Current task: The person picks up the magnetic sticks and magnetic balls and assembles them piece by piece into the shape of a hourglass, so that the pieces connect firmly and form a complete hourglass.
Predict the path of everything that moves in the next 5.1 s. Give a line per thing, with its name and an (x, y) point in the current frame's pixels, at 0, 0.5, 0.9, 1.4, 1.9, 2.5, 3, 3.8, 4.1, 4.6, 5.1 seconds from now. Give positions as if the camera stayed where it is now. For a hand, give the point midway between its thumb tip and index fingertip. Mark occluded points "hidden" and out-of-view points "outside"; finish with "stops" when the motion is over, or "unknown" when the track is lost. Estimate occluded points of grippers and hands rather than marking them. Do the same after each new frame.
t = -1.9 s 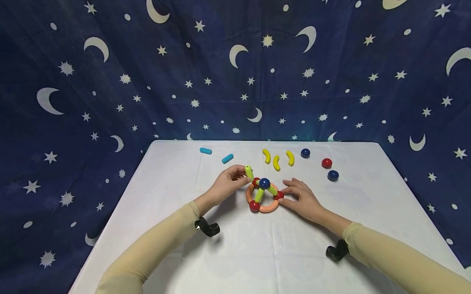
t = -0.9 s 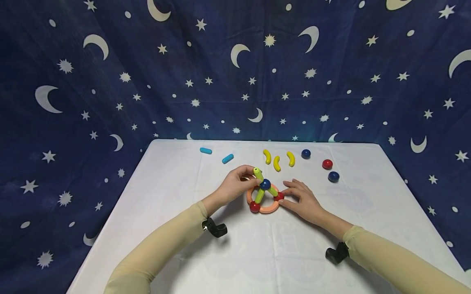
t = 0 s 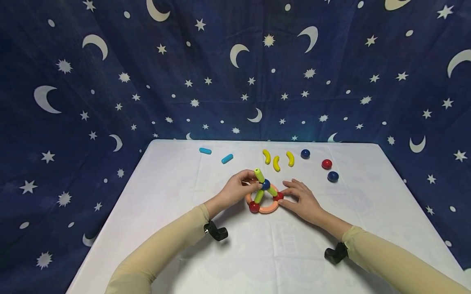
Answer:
lime green magnetic stick: (260, 176) (259, 175) (260, 171) (267, 173) (272, 175) stops
light blue magnetic stick: (227, 158) (227, 158) (227, 158) (227, 158) (227, 158) (227, 158) (228, 158) (229, 159) (233, 160) (252, 174) (258, 177)
left hand: (263, 183) (256, 205) (254, 201) (250, 187) (259, 182) (229, 163) (226, 157) (228, 160) (233, 163) (254, 178) (261, 182)
right hand: (280, 199) (280, 196) (280, 198) (269, 215) (276, 206) (280, 199) stops

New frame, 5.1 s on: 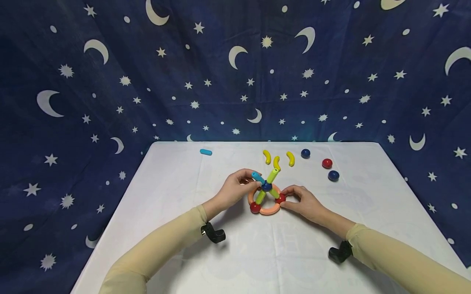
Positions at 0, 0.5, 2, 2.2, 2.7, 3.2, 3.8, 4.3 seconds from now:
dark blue magnetic ball: (333, 176) (333, 176) (333, 175) (333, 175) (324, 164) (270, 156) (253, 163) (251, 164)
right hand: (282, 199) (282, 199) (338, 173) (338, 175) (328, 165) (273, 156) (256, 162) (255, 164)

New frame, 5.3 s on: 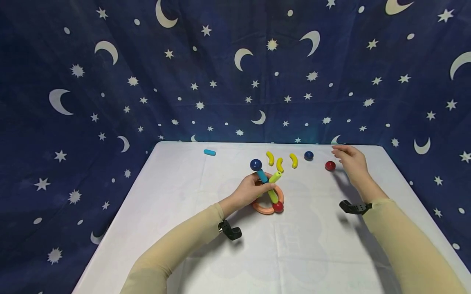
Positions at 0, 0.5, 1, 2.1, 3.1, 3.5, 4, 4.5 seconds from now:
red magnetic ball: (330, 166) (329, 166) (330, 165) (286, 166) (281, 168) stops
right hand: (336, 147) (339, 160) (334, 164) (290, 166) (285, 167) (306, 149) (306, 156) (301, 159)

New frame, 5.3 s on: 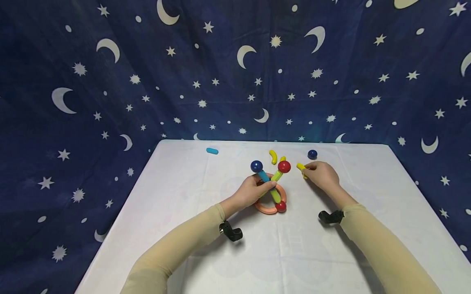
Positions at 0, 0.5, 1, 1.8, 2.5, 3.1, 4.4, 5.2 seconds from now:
yellow curved magnetic stick: (302, 170) (307, 183) (305, 183) (293, 149) (289, 149) (278, 152) (271, 160) (271, 160)
right hand: (308, 170) (311, 182) (309, 185) (293, 147) (288, 147) (277, 148) (267, 157) (268, 157)

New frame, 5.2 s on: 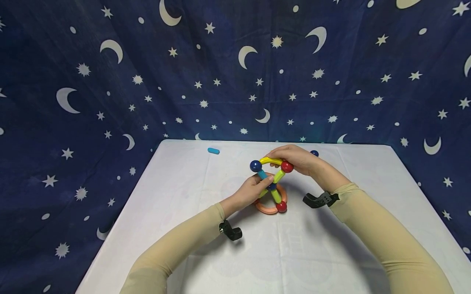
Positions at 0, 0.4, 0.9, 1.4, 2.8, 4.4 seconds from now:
lime green magnetic stick: (279, 176) (279, 177) (280, 176) (281, 179) (285, 186) (285, 185)
light blue magnetic stick: (263, 175) (263, 176) (264, 175) (269, 171) (282, 173) (282, 173)
light blue magnetic stick: (213, 150) (213, 150) (213, 150) (213, 150) hidden (233, 164)
dark blue magnetic ball: (255, 166) (256, 166) (258, 164) (266, 157) (286, 159) (287, 159)
red magnetic ball: (287, 167) (287, 167) (289, 166) (292, 173) (296, 185) (297, 183)
yellow curved magnetic stick: (271, 160) (271, 161) (273, 160) (281, 161) (297, 169) (298, 170)
left hand: (277, 179) (269, 184) (262, 195) (262, 192) (219, 156) (236, 167)
right hand: (268, 157) (270, 158) (271, 157) (283, 160) (299, 170) (301, 171)

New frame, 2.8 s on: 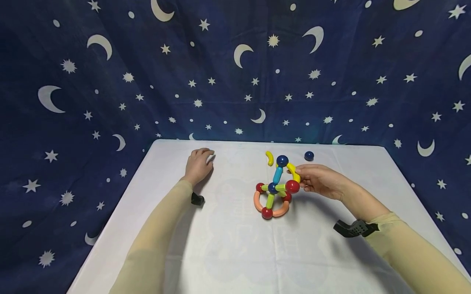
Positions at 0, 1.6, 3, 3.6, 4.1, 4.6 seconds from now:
light blue magnetic stick: hidden (229, 166) (268, 180) stops
left hand: (213, 156) (231, 168) (271, 183) (271, 183) (270, 183) (263, 186)

